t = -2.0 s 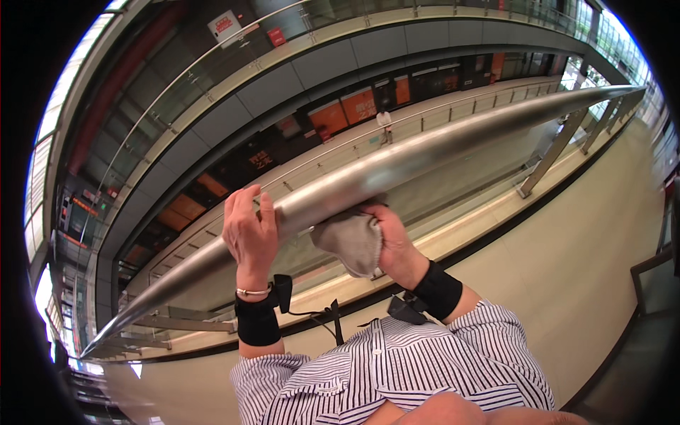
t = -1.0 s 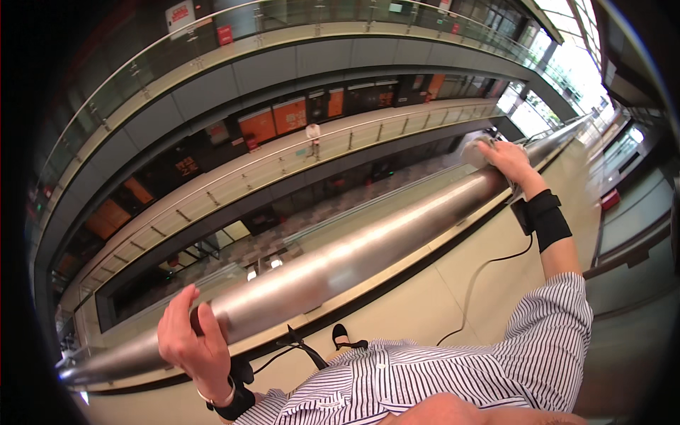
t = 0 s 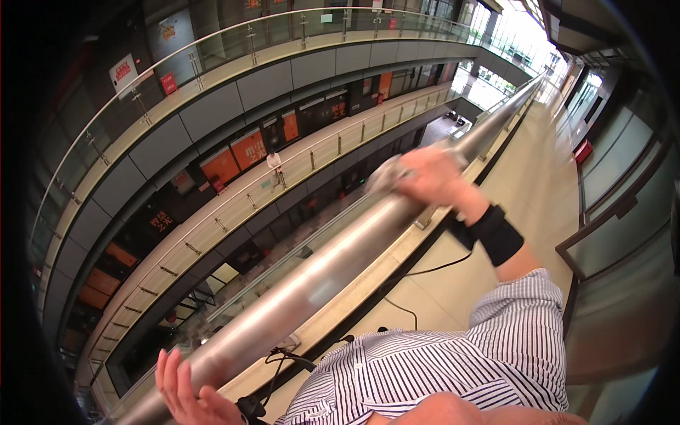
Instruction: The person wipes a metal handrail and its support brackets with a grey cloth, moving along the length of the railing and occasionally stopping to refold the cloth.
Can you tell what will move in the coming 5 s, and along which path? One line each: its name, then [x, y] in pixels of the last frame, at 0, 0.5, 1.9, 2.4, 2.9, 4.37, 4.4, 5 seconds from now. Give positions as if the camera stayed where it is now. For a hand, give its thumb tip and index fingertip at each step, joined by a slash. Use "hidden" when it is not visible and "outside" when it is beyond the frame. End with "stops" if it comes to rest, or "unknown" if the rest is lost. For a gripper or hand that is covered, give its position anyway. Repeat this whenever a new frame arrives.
grey cloth: [404, 172] [390, 209] [452, 142] [455, 145] [409, 173] [304, 327] [314, 320] [453, 209]
left hand: [203, 383]/[183, 360] [273, 287]/[254, 284] [256, 299]/[253, 296] [246, 305]/[246, 304] [241, 298]/[245, 299] [209, 347]/[208, 328] [203, 350]/[201, 334] [201, 345]/[203, 335]
right hand: [401, 186]/[402, 176] [379, 233]/[378, 209] [480, 152]/[465, 142] [482, 150]/[468, 141] [435, 170]/[416, 167] [287, 285]/[267, 305] [296, 276]/[275, 300] [446, 224]/[433, 209]

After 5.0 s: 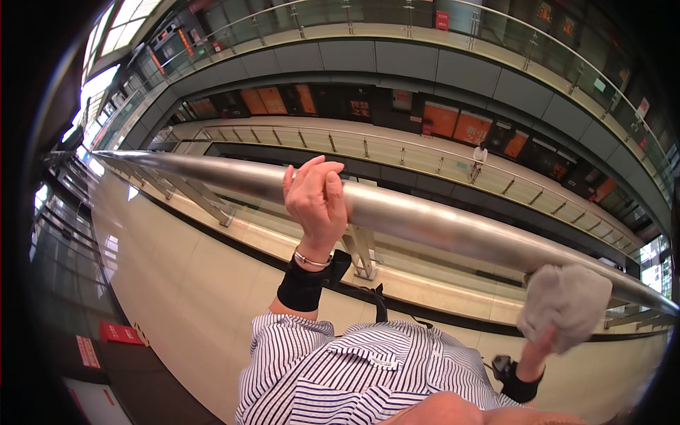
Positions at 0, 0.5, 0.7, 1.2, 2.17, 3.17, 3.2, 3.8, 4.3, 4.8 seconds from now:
grey cloth: [565, 305] [326, 192] [290, 222] [297, 201] [247, 168] [246, 199] [266, 196] [305, 215] [312, 237] [377, 237]
left hand: [330, 172]/[338, 171] [291, 216]/[290, 199] [287, 238]/[291, 215] [330, 201]/[310, 183] [251, 167]/[238, 158] [238, 188]/[252, 170] [257, 193]/[270, 173] [275, 206]/[295, 185] [321, 250]/[325, 226] [407, 244]/[404, 233]
right hand: [551, 309]/[555, 289] [332, 201]/[317, 182] [304, 233]/[290, 208] [456, 215]/[457, 188] [529, 220]/[532, 211] [526, 216]/[530, 205] [527, 216]/[531, 206] [531, 221]/[532, 216] [530, 219]/[532, 216] [547, 293]/[543, 289]

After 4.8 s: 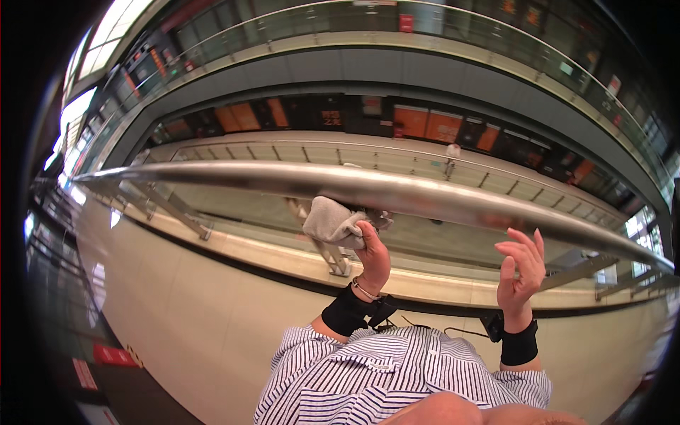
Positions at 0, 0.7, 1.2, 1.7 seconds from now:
grey cloth: [340, 222] [543, 250] [569, 286] [578, 222]
left hand: [368, 226]/[366, 217] [549, 269]/[549, 263] [576, 303]/[577, 297] [563, 213]/[561, 190]
right hand: [510, 254]/[504, 250] [554, 340]/[554, 335] [559, 294]/[581, 277] [577, 229]/[590, 215]

